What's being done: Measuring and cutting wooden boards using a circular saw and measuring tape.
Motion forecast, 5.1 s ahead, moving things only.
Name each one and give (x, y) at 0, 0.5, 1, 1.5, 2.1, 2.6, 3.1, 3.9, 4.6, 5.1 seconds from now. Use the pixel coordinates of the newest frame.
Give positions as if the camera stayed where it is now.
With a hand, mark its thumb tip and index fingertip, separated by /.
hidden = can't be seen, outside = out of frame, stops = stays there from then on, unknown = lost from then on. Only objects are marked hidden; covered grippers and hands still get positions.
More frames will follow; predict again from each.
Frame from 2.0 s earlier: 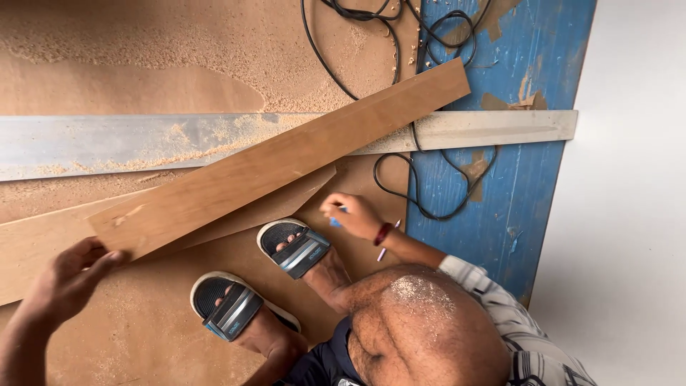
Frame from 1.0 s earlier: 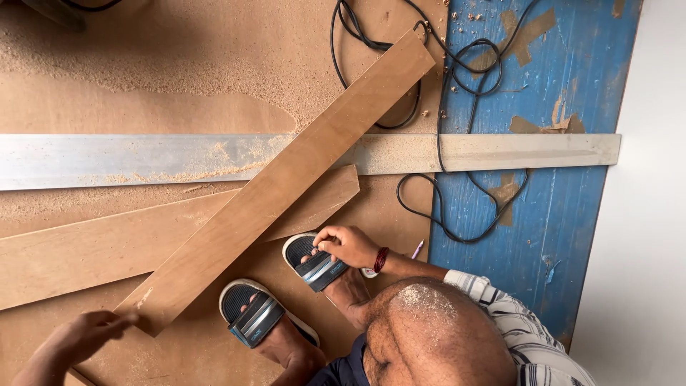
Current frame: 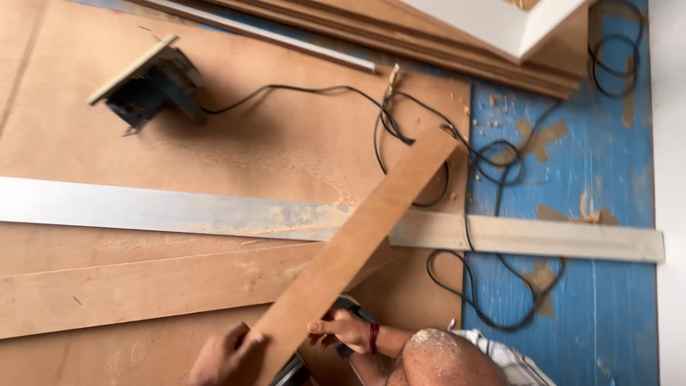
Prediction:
narrow brown wooden strip: (348, 249) (289, 129) (184, 199) (175, 253) (173, 210) (196, 206) (167, 201) (187, 195) stops
wide plywood plank with tapered end: (145, 289) (145, 289) (145, 289) (145, 289) (145, 289) (205, 273) (174, 288) (177, 300) (215, 271) (209, 246)
left hand: (258, 336)/(248, 337) (231, 293)/(229, 302) (189, 255)/(205, 245) (176, 270)/(189, 268) (210, 265)/(183, 245) (195, 268)/(196, 248) (198, 321)/(192, 254) (189, 307)/(184, 258) (217, 290)/(228, 227) (207, 271)/(225, 207)
right hand: (312, 327)/(305, 322) (279, 301)/(262, 265) (281, 320)/(262, 282) (304, 280)/(293, 268) (328, 206)/(326, 192) (338, 207)/(339, 194) (342, 209)/(342, 193) (365, 270)/(361, 244) (383, 251)/(393, 240) (378, 233)/(389, 227)

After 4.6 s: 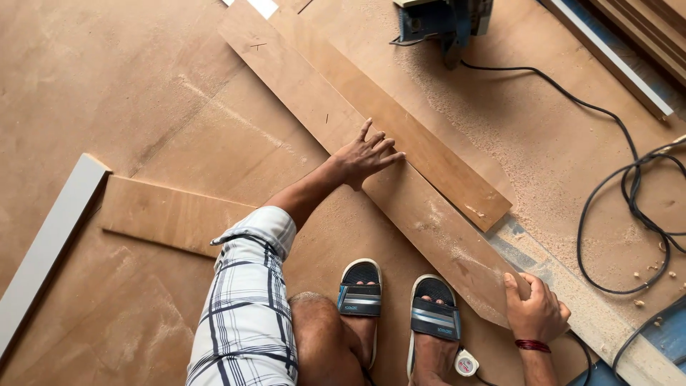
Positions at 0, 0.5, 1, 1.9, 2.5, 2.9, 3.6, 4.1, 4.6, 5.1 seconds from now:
wide plywood plank with tapered end: (375, 177) (385, 156) (404, 134) (419, 132) (403, 118) (395, 116) (380, 114) (372, 112) (369, 113) (373, 118)
left hand: (358, 192)/(403, 153) (361, 174)/(411, 137) (373, 170)/(421, 133) (381, 169)/(420, 131) (380, 162)/(412, 130) (379, 155)/(414, 127) (359, 81)/(315, 69) (359, 75)/(320, 61) (359, 79)/(321, 63) (360, 85)/(322, 65)
right hand: (506, 277)/(522, 276) (516, 258)/(529, 262) (523, 248)/(532, 250) (514, 224)/(525, 214) (505, 208)/(514, 212) (502, 213)/(507, 221) (504, 213)/(508, 224) (502, 219)/(508, 233) (501, 226)/(508, 236) (505, 229)/(510, 240)

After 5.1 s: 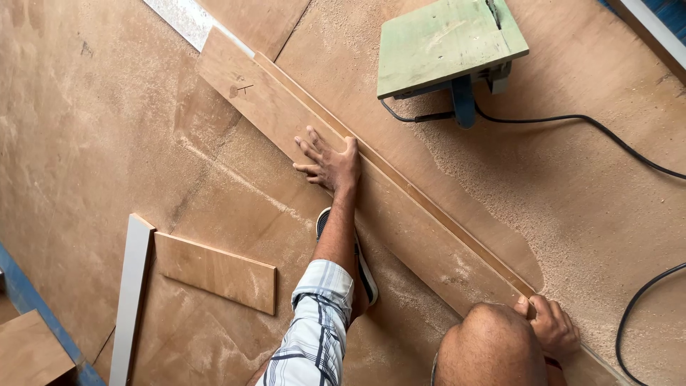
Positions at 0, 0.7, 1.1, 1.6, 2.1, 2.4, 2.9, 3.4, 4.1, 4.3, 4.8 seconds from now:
left hand: (353, 141)/(308, 127) (353, 141)/(309, 127) (346, 140)/(304, 126) (332, 137)/(307, 133) (337, 133)/(306, 133) (341, 132)/(308, 129) (343, 131)/(309, 130) (339, 132)/(305, 131) (333, 132)/(303, 130) (335, 132)/(305, 131) (339, 132)/(303, 133)
right hand: (526, 293)/(535, 298) (522, 299)/(534, 297) (522, 294)/(530, 298) (524, 298)/(535, 302) (524, 299)/(533, 304) (533, 299)/(540, 300) (594, 271)/(588, 275) (583, 263)/(581, 266) (586, 259)/(585, 261) (566, 259)/(570, 263) (537, 296)/(541, 300)

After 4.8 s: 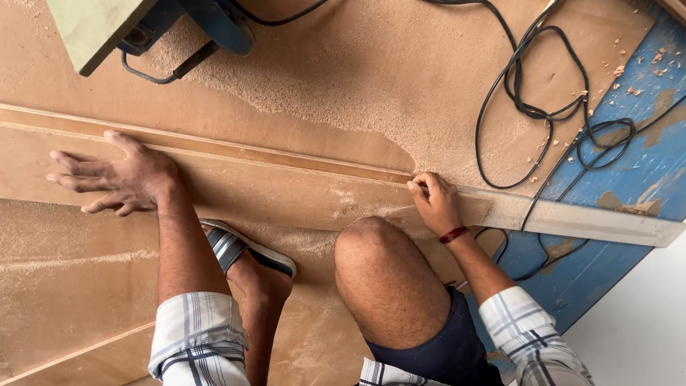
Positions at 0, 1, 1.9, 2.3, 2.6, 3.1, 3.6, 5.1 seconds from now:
wide plywood plank with tapered end: (206, 187) (175, 186) (201, 194) stops
left hand: (111, 134)/(61, 164) (109, 146)/(38, 169) (108, 145)/(59, 170) (89, 139)/(35, 162) (91, 140)/(38, 165) (93, 139)/(38, 162) (93, 139)/(44, 169) (96, 139)/(46, 168)
right hand: (411, 182)/(416, 182) (406, 184)/(416, 196) (403, 185)/(410, 191) (400, 191)/(407, 191) stops

